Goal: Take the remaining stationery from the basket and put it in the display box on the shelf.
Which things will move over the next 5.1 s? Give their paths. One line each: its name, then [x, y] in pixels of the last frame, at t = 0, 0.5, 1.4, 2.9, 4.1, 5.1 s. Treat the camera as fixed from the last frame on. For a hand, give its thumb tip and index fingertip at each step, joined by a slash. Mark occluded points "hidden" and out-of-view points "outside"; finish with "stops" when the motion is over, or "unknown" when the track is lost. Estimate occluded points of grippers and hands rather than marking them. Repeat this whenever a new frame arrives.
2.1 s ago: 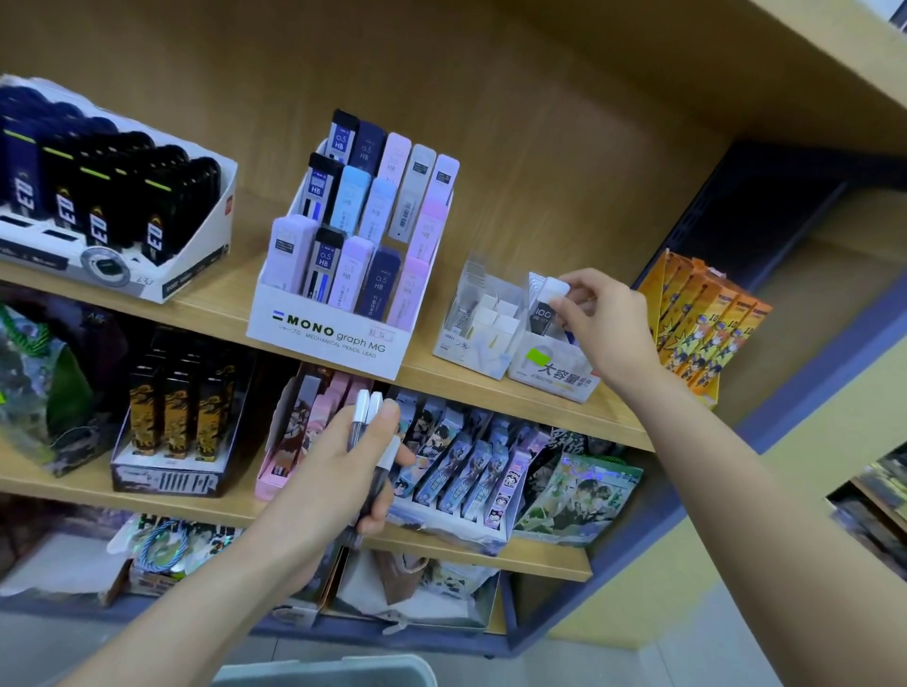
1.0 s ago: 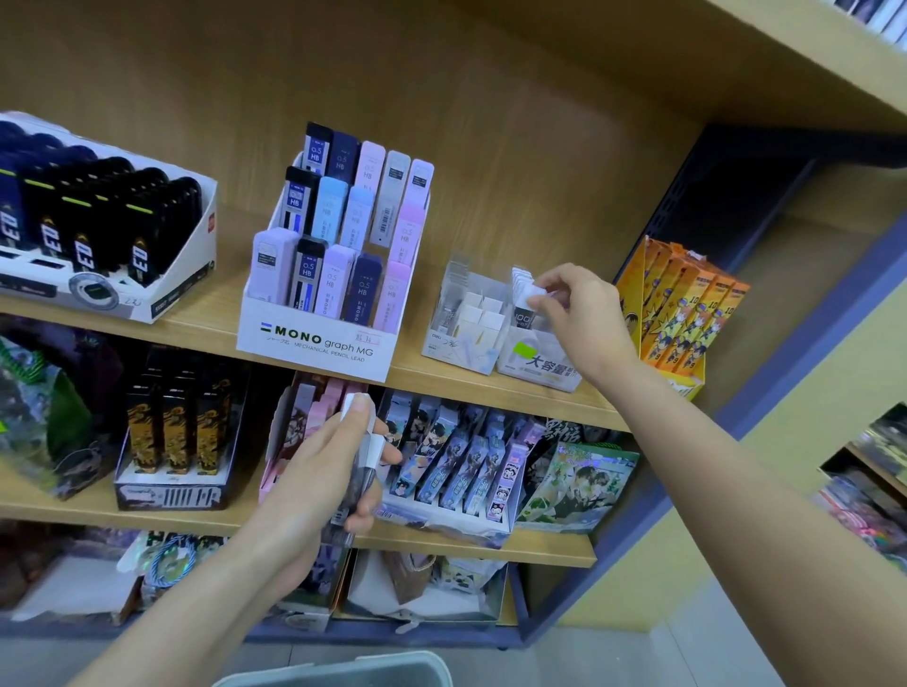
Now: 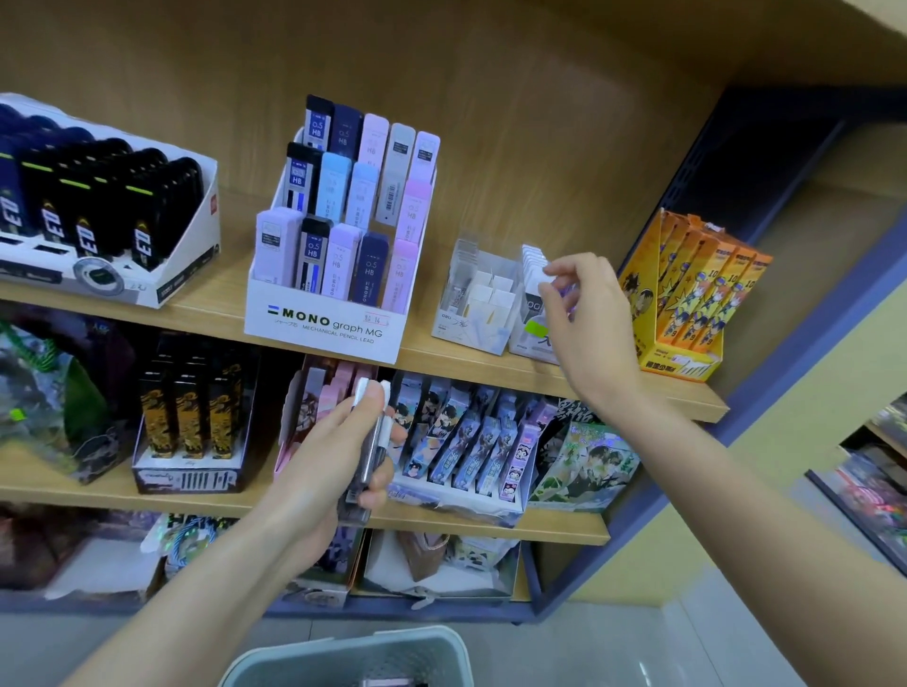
white-capped lead case: [376, 450] [400, 484] [555, 277] hidden hidden hidden
white-capped lead case: [380, 404] [389, 436] [391, 452] [560, 283] [549, 291] hidden
white-capped lead case: [359, 399] hidden hidden [378, 464] [407, 430] [541, 298]
left hand: [386, 377]/[402, 424] [422, 419]/[412, 436] [405, 422]/[409, 440] [387, 440]/[409, 429] [417, 437]/[412, 423] [477, 336]/[498, 302]
right hand: [546, 281]/[545, 268] [409, 430]/[404, 439] [569, 241]/[565, 245] [576, 269]/[592, 256] [423, 433]/[419, 411] [543, 286]/[544, 265]

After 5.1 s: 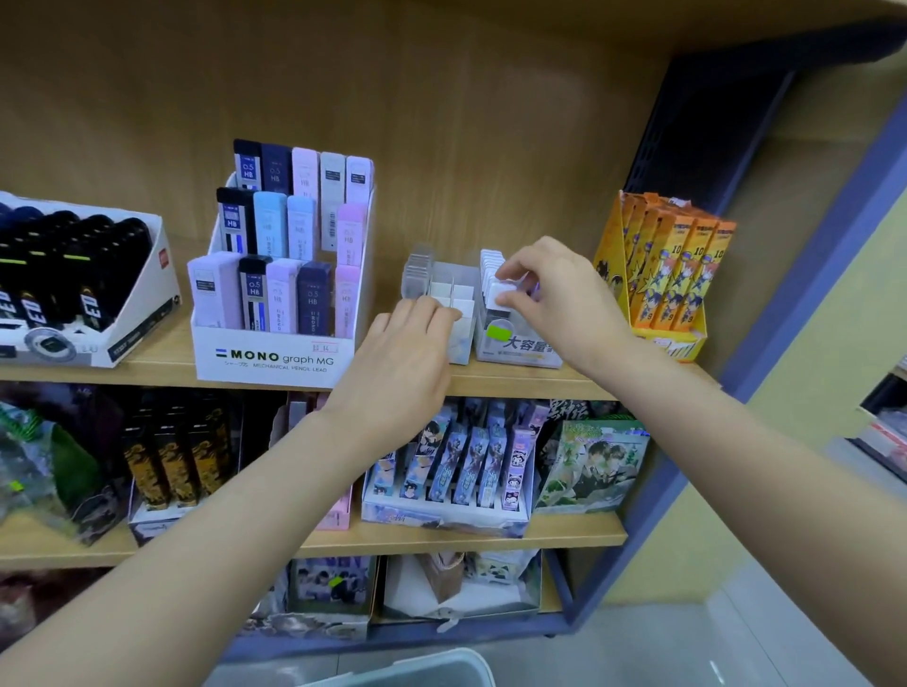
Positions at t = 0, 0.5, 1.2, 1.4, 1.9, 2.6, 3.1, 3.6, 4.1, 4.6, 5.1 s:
black lead case with green stripe: hidden hidden hidden hidden hidden outside outside outside outside outside [276, 592]
clear lead case: hidden hidden hidden hidden hidden outside outside outside outside outside [284, 569]
left hand: [434, 349]/[453, 312] [352, 571]/[356, 552] outside outside outside outside outside outside outside [317, 678]/[331, 674] [331, 560]/[352, 557]
right hand: [497, 289]/[496, 268] [447, 554]/[445, 547] outside outside outside outside outside outside outside outside/[333, 674] [371, 562]/[369, 561]

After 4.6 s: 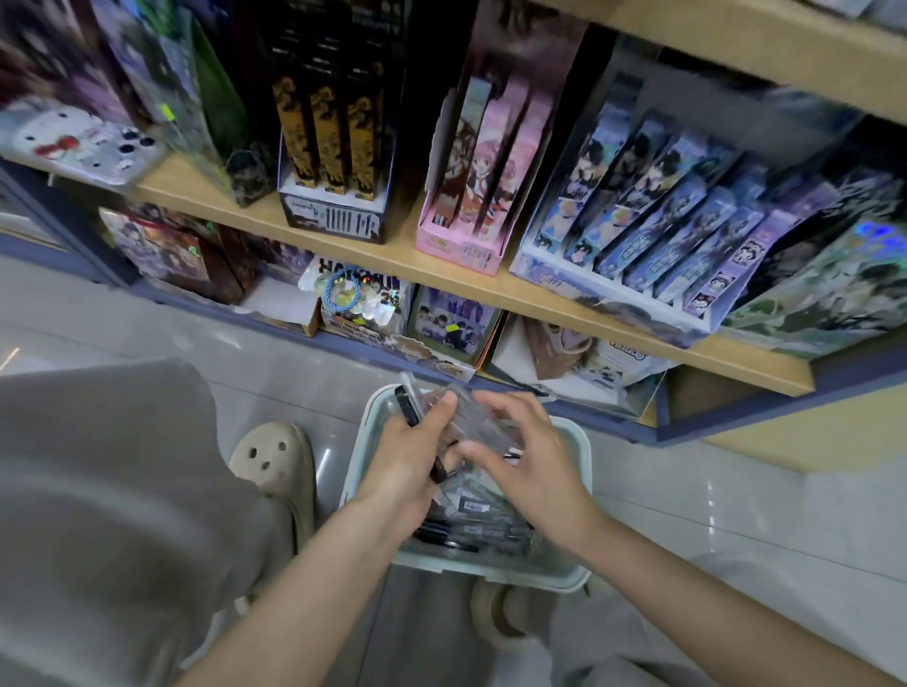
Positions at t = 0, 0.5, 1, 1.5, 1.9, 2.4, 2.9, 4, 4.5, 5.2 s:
black lead case with green stripe: [418, 429] [459, 292] [554, 79] [508, 50] [484, 42] [476, 48] [440, 33] [450, 69] [439, 88] [428, 79]
clear lead case: hidden [595, 315] outside outside outside outside hidden hidden hidden hidden
clear lead case: hidden [555, 348] [666, 166] [626, 127] [607, 113] [620, 105] outside outside hidden hidden
clear lead case: hidden [549, 353] [670, 159] [625, 112] [602, 96] [600, 120] [567, 82] [566, 102] outside outside
clear lead case: hidden [532, 357] [639, 180] [601, 141] [580, 126] [578, 147] [549, 117] [544, 145] [518, 132] [509, 128]
clear lead case: [415, 398] [469, 270] [569, 55] [523, 30] [501, 25] [497, 39] [457, 16] [458, 33] [441, 26] [430, 22]
left hand: [452, 395]/[463, 397] [534, 277]/[559, 284] [648, 57]/[671, 66] [598, 15]/[624, 41] [573, 5]/[599, 28] [572, 31]/[600, 29] outside/[547, 12] [536, 4]/[551, 22] [519, 3]/[529, 42] outside/[518, 28]
right hand: [459, 440]/[468, 397] [586, 296]/[595, 291] unknown

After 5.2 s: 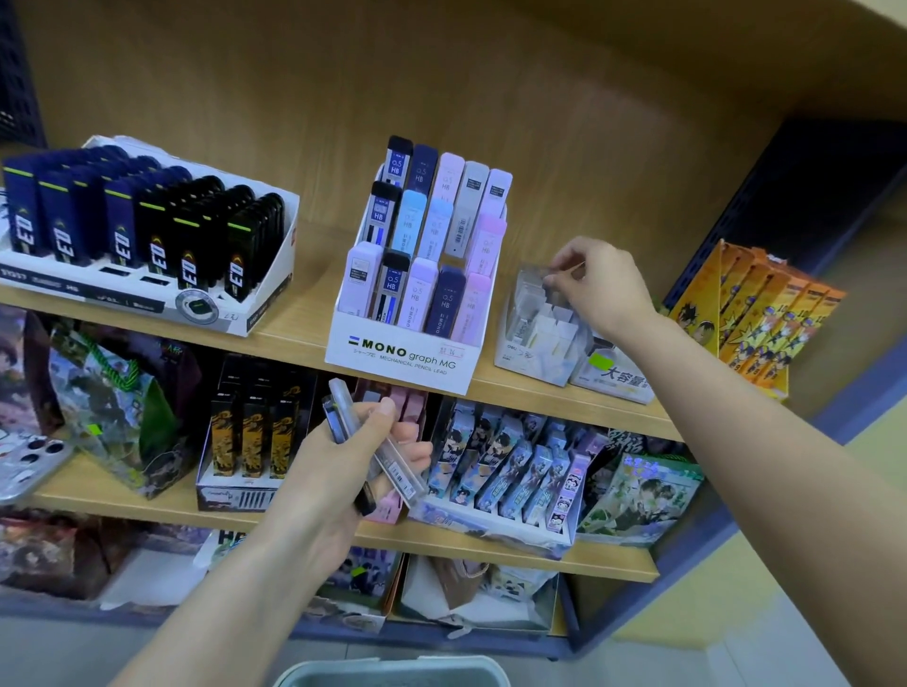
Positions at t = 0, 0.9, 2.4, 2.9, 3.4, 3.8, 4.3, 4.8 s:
black lead case with green stripe: [346, 446] [342, 415] [367, 414] [381, 463] [383, 420] [351, 409] [176, 345] [212, 225]
clear lead case: [544, 288] [533, 309] hidden hidden hidden hidden hidden hidden
clear lead case: [398, 469] [518, 434] hidden hidden hidden hidden hidden hidden
clear lead case: [344, 408] [355, 401] [428, 384] [569, 300] [538, 298] [522, 299] hidden hidden
left hand: [390, 402]/[398, 415] [388, 396]/[374, 439] [418, 394]/[420, 399] [399, 410]/[405, 431] [379, 381]/[421, 403] [350, 395]/[347, 411] [170, 343]/[169, 340] [133, 276]/[143, 244]
right hand: [548, 273]/[554, 267] [504, 429]/[521, 406] [511, 285]/[507, 294] [594, 274]/[582, 265] [543, 290]/[552, 277] [542, 260]/[537, 248] [223, 328]/[215, 333] [238, 192]/[234, 195]

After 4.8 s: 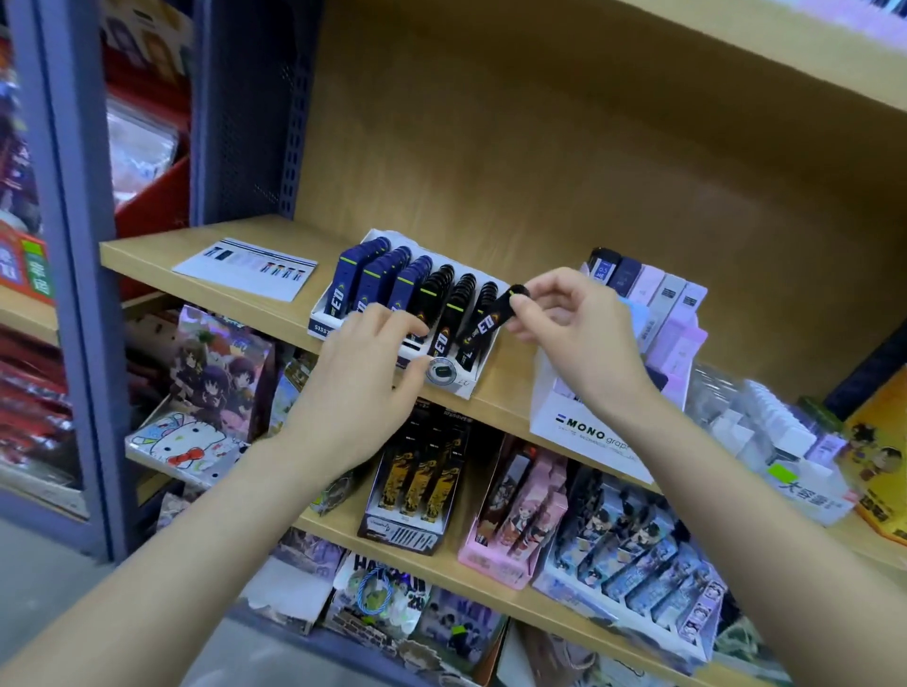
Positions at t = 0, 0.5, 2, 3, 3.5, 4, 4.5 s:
black lead case with green stripe: [492, 317] [479, 338] hidden hidden hidden hidden hidden
lavender lead case: hidden hidden hidden hidden outside outside [479, 668]
left hand: [426, 348]/[427, 322] [410, 383]/[412, 359] outside outside outside outside [516, 667]/[530, 683]
right hand: [514, 295]/[518, 299] [493, 308]/[494, 309] outside outside outside outside outside/[568, 686]

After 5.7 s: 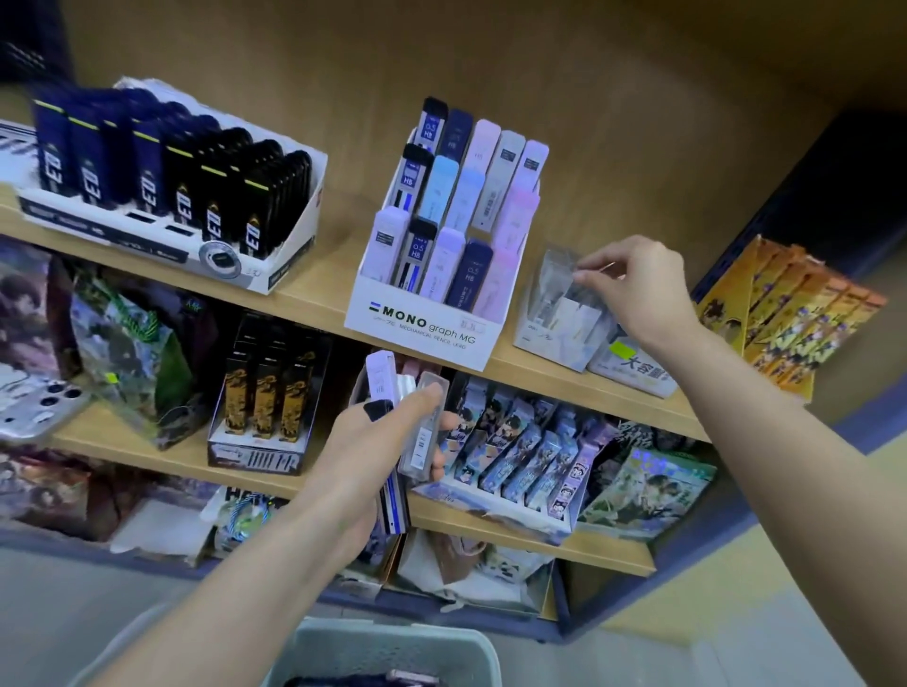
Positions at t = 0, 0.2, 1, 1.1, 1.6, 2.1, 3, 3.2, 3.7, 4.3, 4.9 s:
clear lead case: [424, 426] [427, 427] [471, 438] [483, 431] [597, 269] [576, 285] stops
white-capped lead case: [407, 397] [410, 393] [432, 468] [433, 476] [423, 470] [434, 472] [520, 439] [675, 324] [653, 280] [644, 290] [644, 290]
white-capped lead case: hidden hidden hidden [421, 485] [410, 471] [420, 462] [429, 466] [439, 458] [471, 468] [478, 468] [489, 484]
lavender lead case: [381, 381] [384, 377] [419, 416] [419, 419] [393, 428] [404, 425] [423, 421] [430, 419] [458, 425] [467, 426] [490, 434]
black-capped striped MONO lead case: [390, 479] [392, 479] [392, 518] [399, 516] [381, 520] [378, 520] [394, 517] [399, 518] [432, 521] [436, 518] [443, 534]
left hand: [445, 384]/[451, 406] [442, 384]/[454, 403] [474, 433]/[476, 457] [475, 429]/[476, 459] [445, 429]/[452, 453] [454, 445]/[451, 454] [465, 435]/[460, 459] [469, 424]/[451, 460] [493, 428]/[486, 444] [502, 430]/[499, 439] [509, 439]/[520, 444]
right hand: [576, 269]/[578, 267] [579, 267]/[588, 244] [488, 406]/[476, 413] [505, 393]/[495, 397] [615, 244]/[621, 238] [573, 276]/[582, 262] [553, 405]/[542, 421] [728, 298]/[708, 304] [673, 254]/[667, 259] [664, 271]/[664, 252] [501, 432]/[490, 457]

